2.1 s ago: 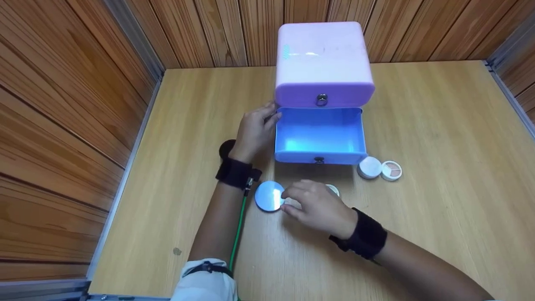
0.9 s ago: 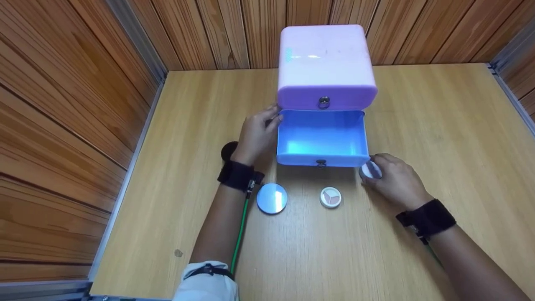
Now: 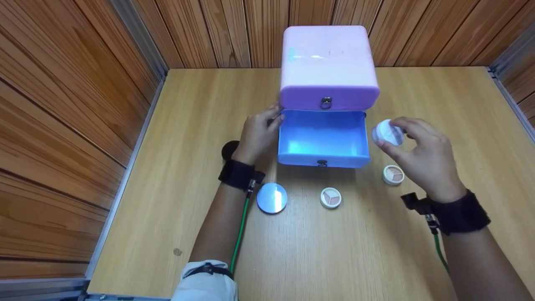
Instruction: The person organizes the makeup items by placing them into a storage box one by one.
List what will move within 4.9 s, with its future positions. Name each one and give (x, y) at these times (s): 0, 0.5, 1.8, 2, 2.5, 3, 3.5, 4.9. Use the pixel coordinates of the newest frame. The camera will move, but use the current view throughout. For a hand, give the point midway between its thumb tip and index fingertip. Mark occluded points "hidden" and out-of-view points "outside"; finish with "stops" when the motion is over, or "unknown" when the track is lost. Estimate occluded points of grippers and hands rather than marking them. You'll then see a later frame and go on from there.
round white cosmetic jar: (388, 133) (332, 134) (296, 143) stops
right hand: (386, 135) (330, 135) (292, 143) (292, 144) (298, 141) (303, 140) (310, 142) (334, 193)

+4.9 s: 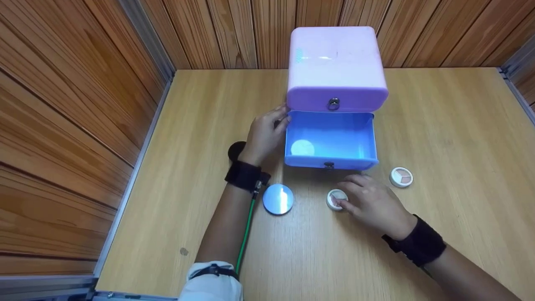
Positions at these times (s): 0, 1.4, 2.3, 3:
small round concealer palette: (337, 199) (335, 188) (335, 146) (330, 140)
right hand: (341, 195) (335, 190) (333, 146) (327, 136)

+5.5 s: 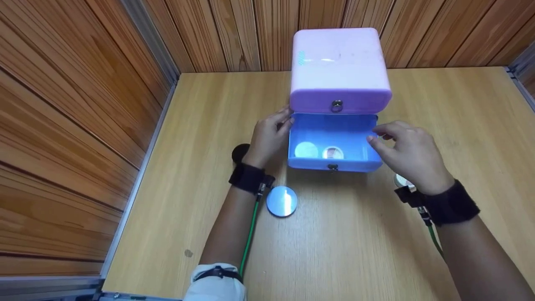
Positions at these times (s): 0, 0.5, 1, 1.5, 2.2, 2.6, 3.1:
small round concealer palette: (404, 180) (404, 180) (404, 180) (405, 178) (406, 177) (407, 171) (408, 154)

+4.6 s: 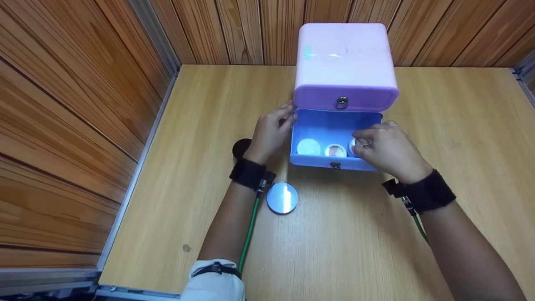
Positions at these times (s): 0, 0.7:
right hand: (355, 142) (358, 153)

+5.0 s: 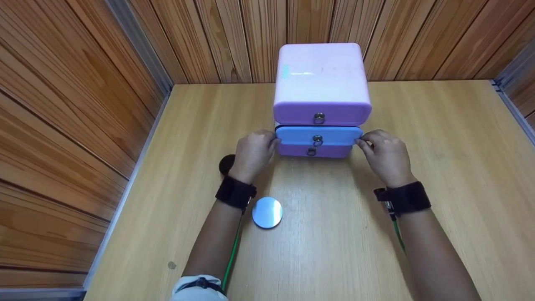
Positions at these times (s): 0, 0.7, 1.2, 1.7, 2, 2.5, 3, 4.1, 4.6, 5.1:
purple plastic drawer: (313, 150) (313, 150) (313, 150) (313, 150) (313, 150) (313, 149) (313, 153) (314, 173) stops
right hand: (363, 141) (361, 140) (354, 145) (323, 163) (312, 163) (314, 158) (315, 165) (320, 202) (326, 194) (382, 119)

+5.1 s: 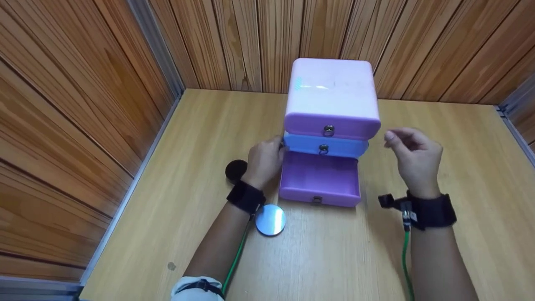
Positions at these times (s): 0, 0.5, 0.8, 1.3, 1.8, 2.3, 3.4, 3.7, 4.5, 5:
round black compact: (237, 171) (237, 171) (237, 171) (237, 171) (237, 171) (237, 171) (254, 164) (263, 163) (296, 168) (302, 169)
left hand: (290, 146) (293, 141) (293, 137) (294, 140) (290, 140) (260, 160) (264, 164) (274, 163) (308, 169) (314, 173)
right hand: (390, 135) (375, 143) (365, 144) stops

